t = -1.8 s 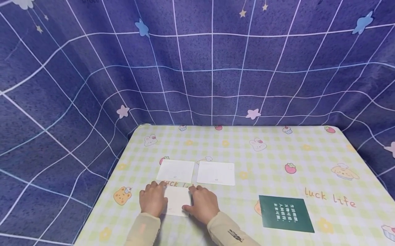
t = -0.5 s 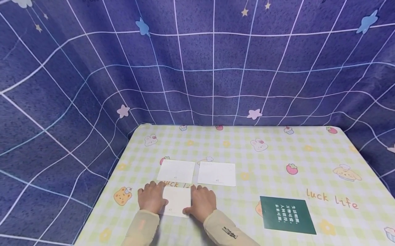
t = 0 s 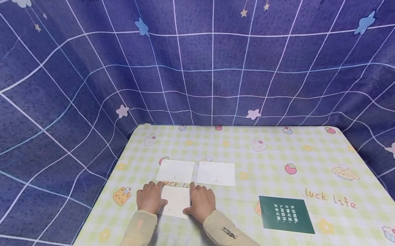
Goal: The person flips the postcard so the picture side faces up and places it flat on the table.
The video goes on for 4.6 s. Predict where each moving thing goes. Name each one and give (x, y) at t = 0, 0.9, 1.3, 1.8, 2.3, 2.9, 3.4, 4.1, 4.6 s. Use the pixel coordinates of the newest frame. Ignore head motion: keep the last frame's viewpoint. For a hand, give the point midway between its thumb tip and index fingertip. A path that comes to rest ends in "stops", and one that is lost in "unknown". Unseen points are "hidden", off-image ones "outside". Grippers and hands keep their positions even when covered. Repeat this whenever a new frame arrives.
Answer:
blue postcard with white back: (172, 201) (172, 201) (172, 201) (173, 201) (173, 201) (172, 202) (173, 200) (180, 196) (188, 193)
left hand: (161, 194) (156, 195) (155, 196) (154, 197) (155, 197) (154, 197) (154, 196) (161, 191) (169, 188)
right hand: (183, 200) (182, 200) (184, 200) (185, 199) (185, 200) (184, 204) (185, 206) (194, 201) (203, 197)

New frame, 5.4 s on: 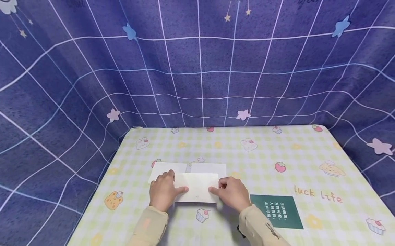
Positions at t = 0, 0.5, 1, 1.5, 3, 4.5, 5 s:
blue postcard with white back: (196, 187) (207, 186) (215, 185) (222, 185) (233, 185) stops
left hand: (177, 186) (187, 185) (195, 185) (199, 184) (210, 184) (205, 187) (210, 182)
right hand: (211, 192) (221, 190) (230, 189) (236, 190) (253, 186) (250, 186) (249, 187)

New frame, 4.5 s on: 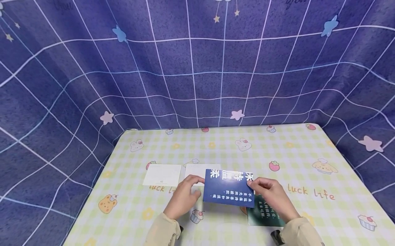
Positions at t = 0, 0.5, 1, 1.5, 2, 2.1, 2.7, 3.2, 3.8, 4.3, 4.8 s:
blue postcard with white back: (229, 187) (227, 188) (226, 190) (224, 194) (222, 204) (222, 205) (221, 209) stops
left hand: (199, 188) (203, 183) (202, 187) (200, 193) (198, 202) (198, 204) (198, 207) (198, 205) (198, 204) (198, 194) (195, 186)
right hand: (243, 186) (242, 187) (241, 189) (239, 194) (238, 202) (238, 204) (235, 206) (235, 206) (235, 204) (233, 195) (226, 185)

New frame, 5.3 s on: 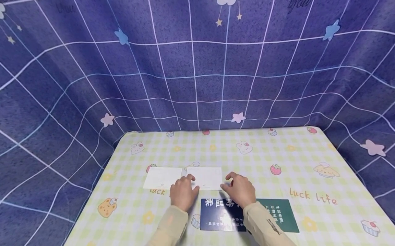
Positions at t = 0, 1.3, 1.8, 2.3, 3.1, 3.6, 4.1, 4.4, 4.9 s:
left hand: (192, 184) (187, 180) (186, 180) (187, 180) (189, 176) stops
right hand: (220, 183) (217, 179) (216, 180) (215, 181) (216, 181) (216, 182) (216, 179) (213, 173) (213, 175)

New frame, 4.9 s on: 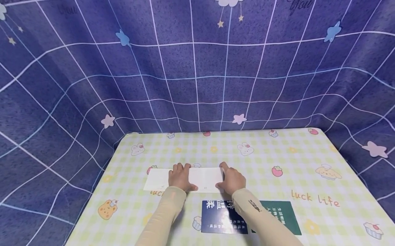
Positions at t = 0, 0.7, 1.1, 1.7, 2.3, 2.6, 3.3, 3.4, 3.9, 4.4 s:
red postcard with white back: (205, 180) (205, 180) (206, 179) (206, 179) (208, 177) (210, 174) (216, 169) (217, 169) (221, 169) (223, 171)
left hand: (189, 177) (189, 177) (188, 180) (187, 181) (189, 179) (190, 176) (194, 172) (195, 171) (198, 172) (199, 172)
right hand: (214, 176) (216, 183) (217, 183) (218, 184) (220, 180) (222, 177) (229, 172) (230, 172) (236, 171) (238, 170)

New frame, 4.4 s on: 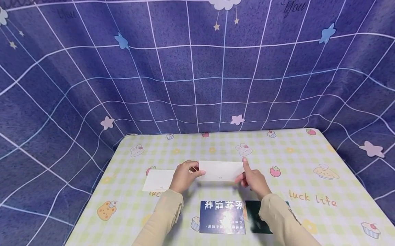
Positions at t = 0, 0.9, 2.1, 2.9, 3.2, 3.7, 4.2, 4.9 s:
red postcard with white back: (221, 171) (221, 172) (224, 169) (232, 167) (236, 167) (243, 168) (251, 171) (259, 175)
left hand: (197, 173) (198, 171) (202, 172) (210, 170) (214, 171) (220, 171) (228, 174) (236, 179)
right hand: (236, 171) (235, 173) (236, 175) (244, 173) (249, 172) (256, 173) (262, 176) (272, 181)

